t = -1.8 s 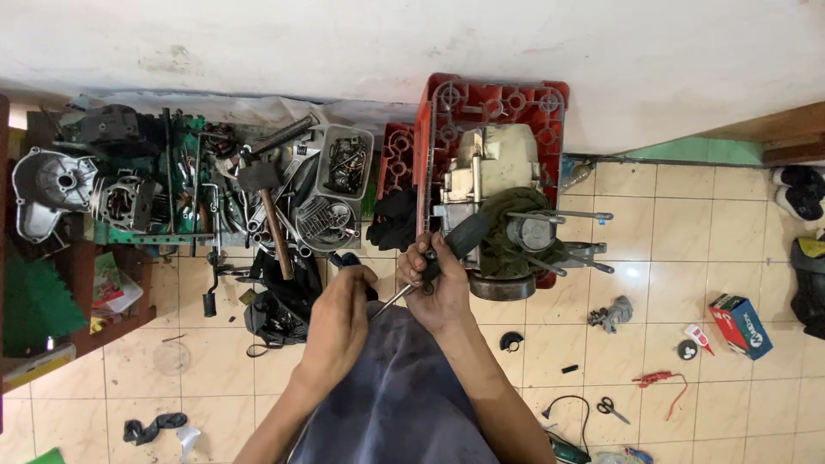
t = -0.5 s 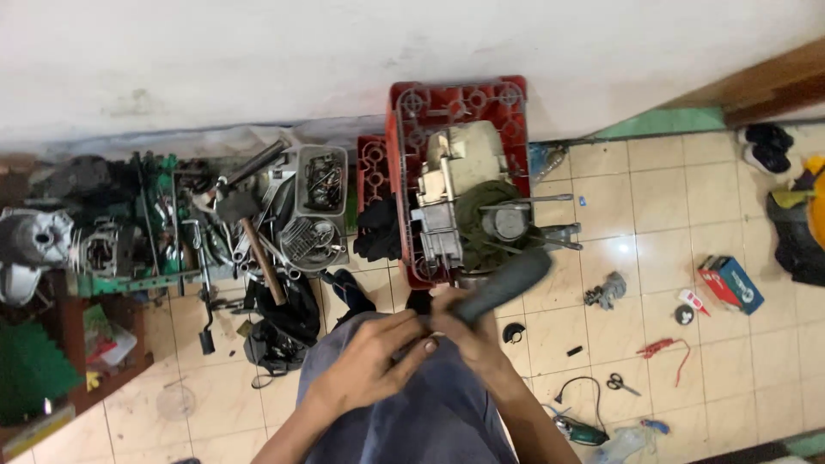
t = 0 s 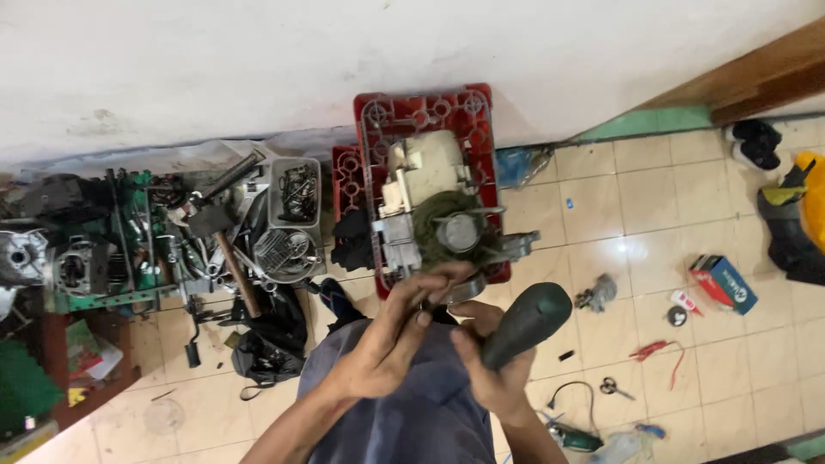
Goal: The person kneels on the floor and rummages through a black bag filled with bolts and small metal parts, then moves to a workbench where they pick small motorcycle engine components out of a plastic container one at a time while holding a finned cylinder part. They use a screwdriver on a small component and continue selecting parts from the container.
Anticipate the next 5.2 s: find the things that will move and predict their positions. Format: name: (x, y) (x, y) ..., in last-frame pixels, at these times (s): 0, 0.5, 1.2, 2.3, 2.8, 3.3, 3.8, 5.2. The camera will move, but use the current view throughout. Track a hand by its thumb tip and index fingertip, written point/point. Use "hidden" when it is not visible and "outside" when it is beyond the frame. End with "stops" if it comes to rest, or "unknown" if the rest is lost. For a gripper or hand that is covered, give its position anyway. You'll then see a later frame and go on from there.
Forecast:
screwdriver with dark green handle: (516, 333) (517, 356) (522, 310) (524, 284) (528, 292) stops
left hand: (429, 319)/(447, 290) (467, 309)/(472, 261) (463, 287)/(471, 269) (469, 281)/(483, 274) (469, 279)/(480, 273) (469, 278)/(477, 275) (469, 280)/(483, 277) (469, 284)/(470, 275)
right hand: (456, 337)/(464, 310) (468, 317)/(469, 299) (479, 297)/(486, 277) (477, 294)/(489, 277) (482, 295)/(487, 276) (477, 297)/(485, 277) stops

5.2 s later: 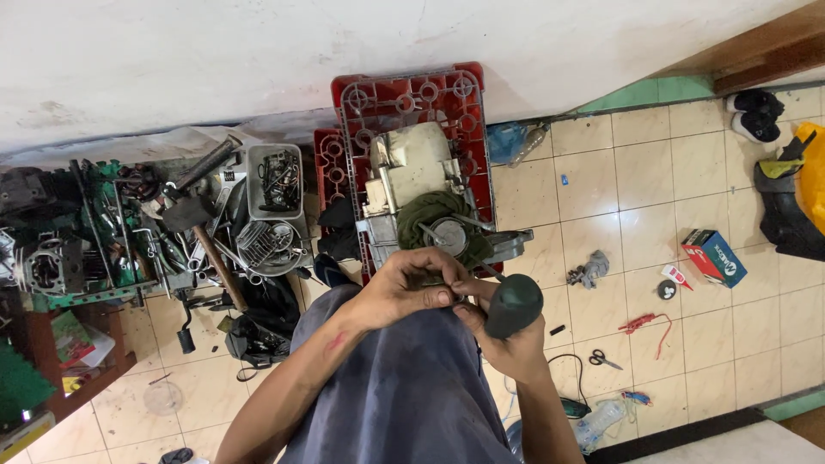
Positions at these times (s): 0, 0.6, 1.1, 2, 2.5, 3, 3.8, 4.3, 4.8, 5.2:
screwdriver with dark green handle: (511, 308) (505, 301) (496, 295) (498, 306) (502, 301) (531, 295) (528, 302) (530, 298) (517, 306) (572, 321)
left hand: (449, 298)/(452, 286) (451, 298)/(454, 277) (452, 296)/(454, 278) (451, 292)/(460, 271) (452, 301)/(468, 285) (471, 320)/(476, 290) (460, 308)/(459, 285) (456, 307)/(462, 287) (457, 306)/(468, 285) (463, 322)/(471, 300)
right hand: (462, 313)/(466, 287) (460, 308)/(469, 289) (454, 308)/(467, 287) (461, 305)/(466, 283) (461, 304)/(470, 284) (492, 307)/(488, 298) (475, 297)/(483, 281) (477, 296)/(486, 285) (470, 310)/(474, 288) (528, 328)/(515, 301)

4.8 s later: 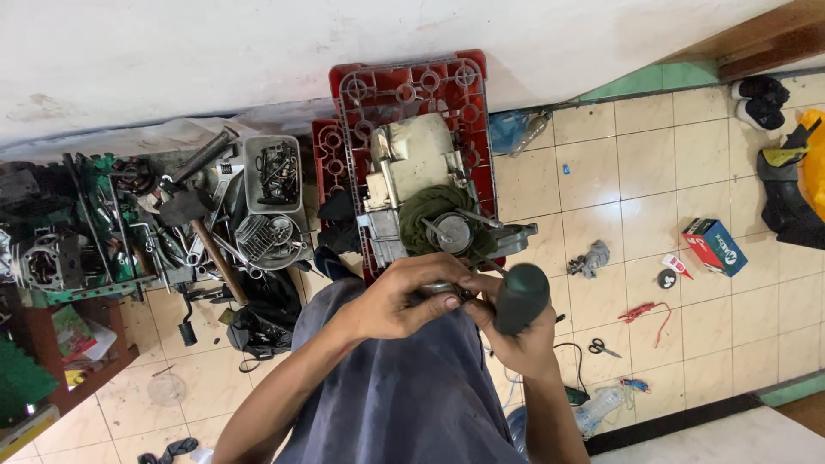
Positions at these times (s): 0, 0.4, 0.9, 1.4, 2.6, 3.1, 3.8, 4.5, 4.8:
screwdriver with dark green handle: (518, 303) (574, 318) (546, 301) (472, 360) (341, 277) (265, 263) (308, 257) (302, 272) (338, 302)
small hollow metal pin: (446, 290) (446, 303) (376, 297) hidden (293, 242) (294, 258) (296, 303) (284, 316) (277, 301)
left hand: (457, 303)/(468, 282) (463, 320)/(471, 298) (389, 300)/(393, 285) (297, 265)/(295, 263) (290, 245)/(301, 244) (264, 330)/(240, 311) (301, 314)/(281, 299) (296, 317)/(286, 305) (301, 262)/(295, 258)
right hand: (471, 306)/(474, 284) (530, 326)/(516, 297) (535, 313)/(493, 324) (417, 385)/(429, 379) (314, 290)/(317, 314) (258, 267)/(225, 279) (296, 270)/(265, 284) (277, 289)/(263, 289) (298, 322)/(296, 322)

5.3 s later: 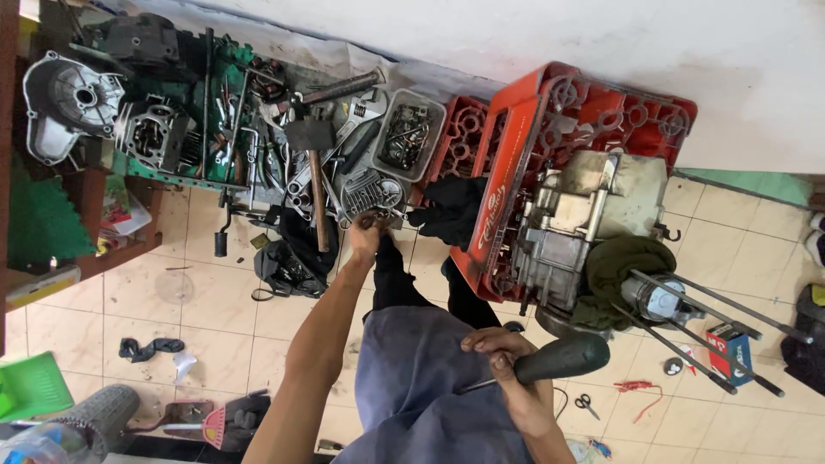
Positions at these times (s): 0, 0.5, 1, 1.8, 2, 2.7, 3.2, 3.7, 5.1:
screwdriver with dark green handle: (539, 365) (564, 359) (625, 373) (461, 276) (434, 236) (467, 166) (433, 195) (504, 162) (564, 157)
small hollow metal pin: (410, 278) (397, 249) (580, 345) (425, 258) (396, 224) (388, 230) (414, 212) hidden (434, 263)
left hand: (382, 219)/(378, 212) (412, 251)/(406, 234) (577, 356)/(586, 338) (438, 270)/(434, 258) (403, 231)/(399, 226) (393, 233)/(391, 229) (410, 209)/(415, 207) (527, 170)/(527, 140) (482, 157)/(489, 151)
right hand: (496, 355)/(482, 349) (518, 354)/(510, 343) (594, 378)/(583, 354) (464, 283)/(449, 265) (430, 245)/(430, 237) (447, 194)/(455, 172) (441, 215)/(446, 207) (514, 183)/(528, 170) (441, 260)/(436, 258)

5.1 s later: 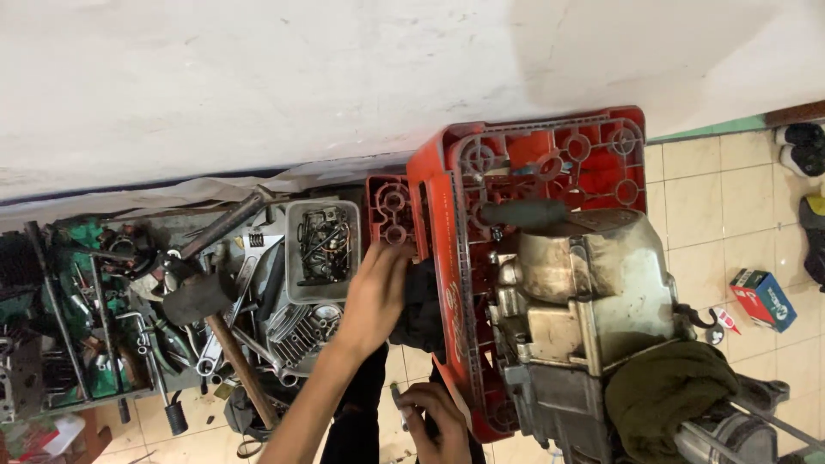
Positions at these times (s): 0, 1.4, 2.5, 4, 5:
small hollow metal pin: (401, 410) (306, 356) (312, 354) (315, 362) (310, 365)
left hand: (402, 266)/(409, 252) (322, 342)/(318, 343) (326, 345)/(321, 343) (332, 347)/(328, 345) (327, 351)/(324, 349)
right hand: (409, 403)/(402, 400) (328, 271)/(339, 261) (315, 286)/(323, 256) (315, 301)/(328, 286) (349, 261)/(360, 261)

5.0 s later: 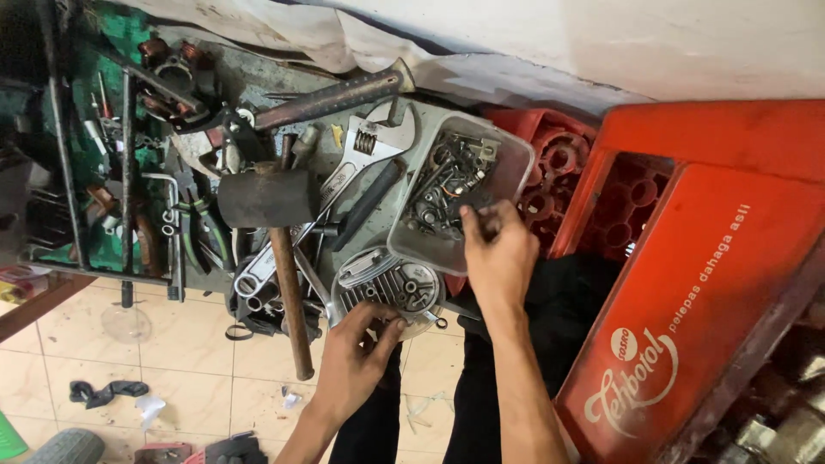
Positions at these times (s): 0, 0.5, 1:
right hand: (464, 210)/(478, 214) (441, 245)/(446, 217) (477, 236)/(475, 226)

